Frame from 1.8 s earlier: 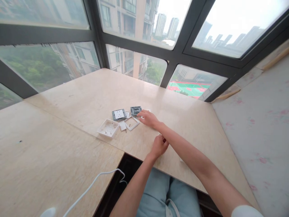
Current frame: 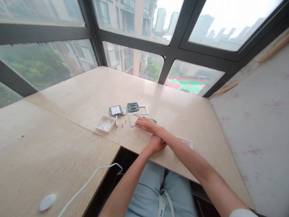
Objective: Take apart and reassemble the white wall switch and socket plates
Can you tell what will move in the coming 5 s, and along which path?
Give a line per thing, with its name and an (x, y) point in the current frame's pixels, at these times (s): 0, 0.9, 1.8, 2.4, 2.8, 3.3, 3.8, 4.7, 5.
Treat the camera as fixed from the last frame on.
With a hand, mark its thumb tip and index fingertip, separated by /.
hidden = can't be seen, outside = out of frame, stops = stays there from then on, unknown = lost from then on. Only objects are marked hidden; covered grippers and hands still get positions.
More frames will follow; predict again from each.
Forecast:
dark grey switch module: (133, 107) (133, 107) (132, 107) (161, 111) (188, 136) (195, 143) (193, 143) (192, 140) (188, 144)
left hand: (165, 142)/(165, 142) (165, 142)/(166, 141) (164, 137)/(165, 141) (165, 135)/(168, 135) (174, 141)/(172, 130) (189, 153)/(190, 134) (190, 154)/(190, 132) (190, 148)/(188, 130) (186, 155)/(184, 131)
right hand: (136, 126)/(136, 126) (135, 127)/(136, 127) (134, 113)/(131, 101) (158, 119)/(165, 102) (181, 138)/(197, 130) (189, 146)/(206, 139) (200, 154)/(201, 146) (199, 152)/(201, 133) (195, 155)/(199, 136)

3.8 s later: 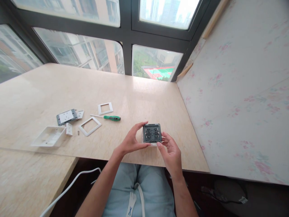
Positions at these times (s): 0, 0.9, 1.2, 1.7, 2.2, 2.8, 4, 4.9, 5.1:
left hand: (150, 145)/(147, 122) (149, 139)/(147, 120) (148, 146)/(145, 122) (149, 148)/(148, 127) (148, 149)/(146, 125) (147, 147)/(145, 127) (147, 146)/(144, 125) (148, 147)/(144, 126) (147, 142)/(145, 127)
right hand: (159, 142)/(162, 133) (157, 141)/(160, 120) (156, 144)/(160, 123) (156, 146)/(158, 127) (155, 146)/(158, 128) (156, 144)/(156, 130) stops

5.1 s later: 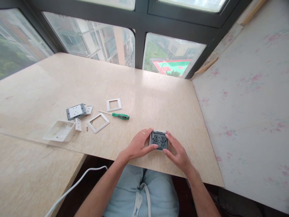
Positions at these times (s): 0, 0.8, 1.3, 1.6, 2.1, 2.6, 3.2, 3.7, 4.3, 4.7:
left hand: (157, 147)/(155, 129) (154, 140)/(155, 130) (154, 142)/(154, 130) (157, 152)/(152, 130) (153, 150)/(153, 131) (155, 150)/(154, 130) stops

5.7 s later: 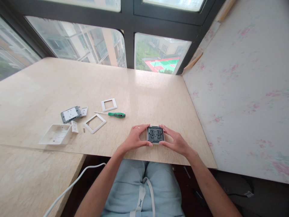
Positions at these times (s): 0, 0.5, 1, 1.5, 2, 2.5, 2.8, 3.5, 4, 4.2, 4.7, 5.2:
small metal screw: (84, 130) (84, 130) (84, 130) (84, 130) (84, 130) (84, 130) (84, 130) (84, 130) (83, 132) (82, 133) (111, 125) (168, 135)
left hand: (153, 146)/(151, 125) (153, 145)/(151, 125) (153, 145)/(151, 125) (153, 143)/(151, 125) (153, 144)/(151, 125) (153, 146)/(148, 122) (153, 148)/(148, 123) (142, 134)/(143, 125) (144, 131)/(148, 127) (144, 131)/(148, 128) (141, 131)/(145, 128) (146, 136)/(144, 124)
right hand: (160, 143)/(160, 124) (160, 143)/(161, 125) (160, 143)/(161, 125) (160, 143)/(160, 125) (160, 143)/(161, 125) (161, 143)/(163, 125) (163, 142)/(164, 124) (93, 128)/(91, 127) (84, 133)/(84, 134) (84, 133)/(81, 134) (111, 124)/(111, 121) (170, 135)/(168, 134)

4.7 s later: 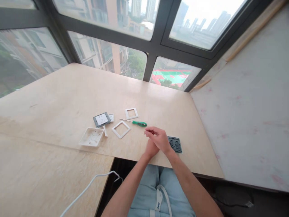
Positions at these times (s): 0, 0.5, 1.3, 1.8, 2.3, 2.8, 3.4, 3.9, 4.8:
small metal screw: (145, 133) (190, 145) (183, 141) (181, 143) (182, 142) (181, 143) (182, 144) hidden hidden
left hand: (162, 139)/(164, 137) (168, 145)/(167, 134) (177, 152)/(177, 139) (178, 152)/(177, 140) (178, 152)/(176, 140) (178, 152)/(176, 141) (178, 152)/(176, 138) (179, 154)/(172, 131) (116, 134)/(114, 133)
right hand: (146, 132)/(144, 130) (192, 146)/(189, 144) (185, 144)/(180, 142) (183, 144)/(179, 144) (184, 144)/(181, 142) (183, 145)/(180, 144) (186, 144)/(182, 143) (189, 144)/(185, 143) (185, 148)/(184, 142)

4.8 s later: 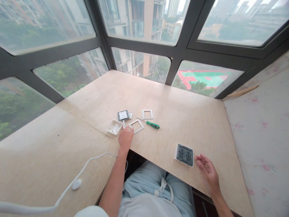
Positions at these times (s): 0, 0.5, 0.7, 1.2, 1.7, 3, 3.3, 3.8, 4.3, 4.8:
small metal screw: hidden hidden (131, 126) (131, 126) (145, 125) (182, 149) stops
left hand: (132, 129)/(131, 128) (133, 127)/(132, 125) (132, 126)/(132, 125) (132, 127)/(132, 128) (145, 128)/(144, 129) (180, 148)/(182, 150) stops
right hand: (198, 161)/(199, 155) (197, 161)/(199, 156) (197, 161)/(199, 156) (197, 161)/(198, 156) (197, 161)/(197, 156) (201, 161)/(199, 156) (191, 165)/(197, 152) (185, 161)/(189, 147) stops

